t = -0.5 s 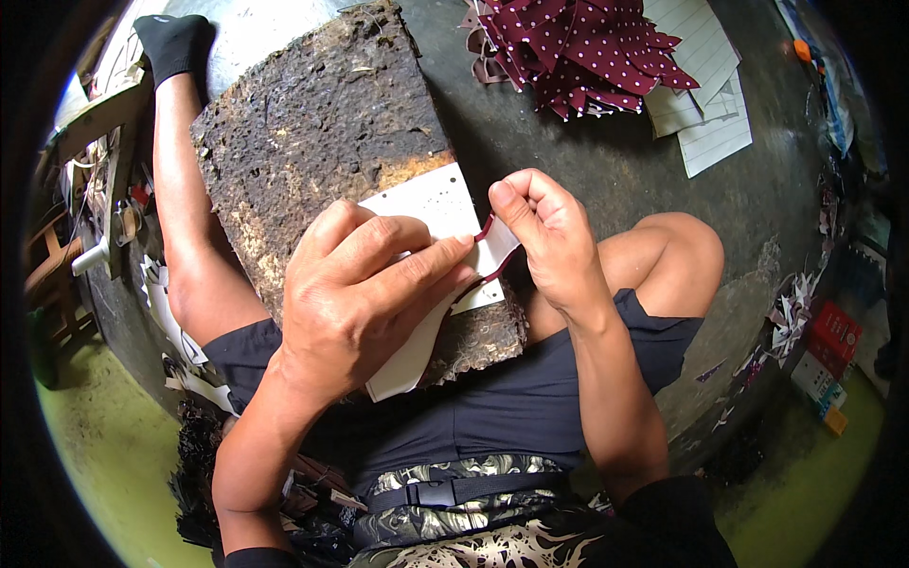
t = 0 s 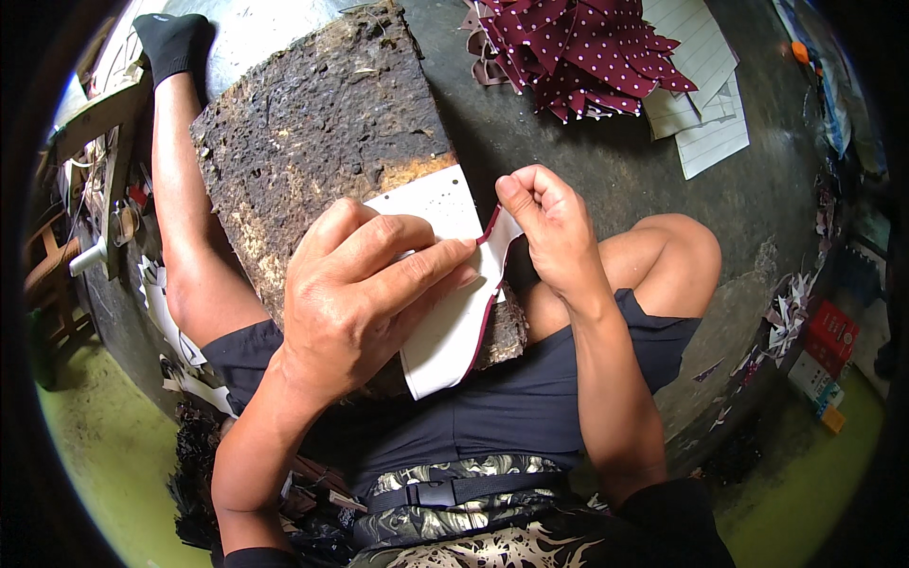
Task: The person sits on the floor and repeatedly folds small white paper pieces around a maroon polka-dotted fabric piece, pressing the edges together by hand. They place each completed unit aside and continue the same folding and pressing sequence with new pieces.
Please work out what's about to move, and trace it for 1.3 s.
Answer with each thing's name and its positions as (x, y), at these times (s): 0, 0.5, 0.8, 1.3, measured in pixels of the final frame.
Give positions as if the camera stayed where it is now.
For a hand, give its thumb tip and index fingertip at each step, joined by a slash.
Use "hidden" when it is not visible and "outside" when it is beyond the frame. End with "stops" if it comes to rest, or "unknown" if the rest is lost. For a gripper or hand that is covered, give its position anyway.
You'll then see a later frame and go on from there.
white shoe upper piece with maroon polka-dot edging: (466, 298) (482, 295) (494, 291) (519, 259)
right hand: (498, 178)/(497, 199) (502, 171)/(506, 192) (505, 169)/(511, 189) (619, 172)/(574, 164)

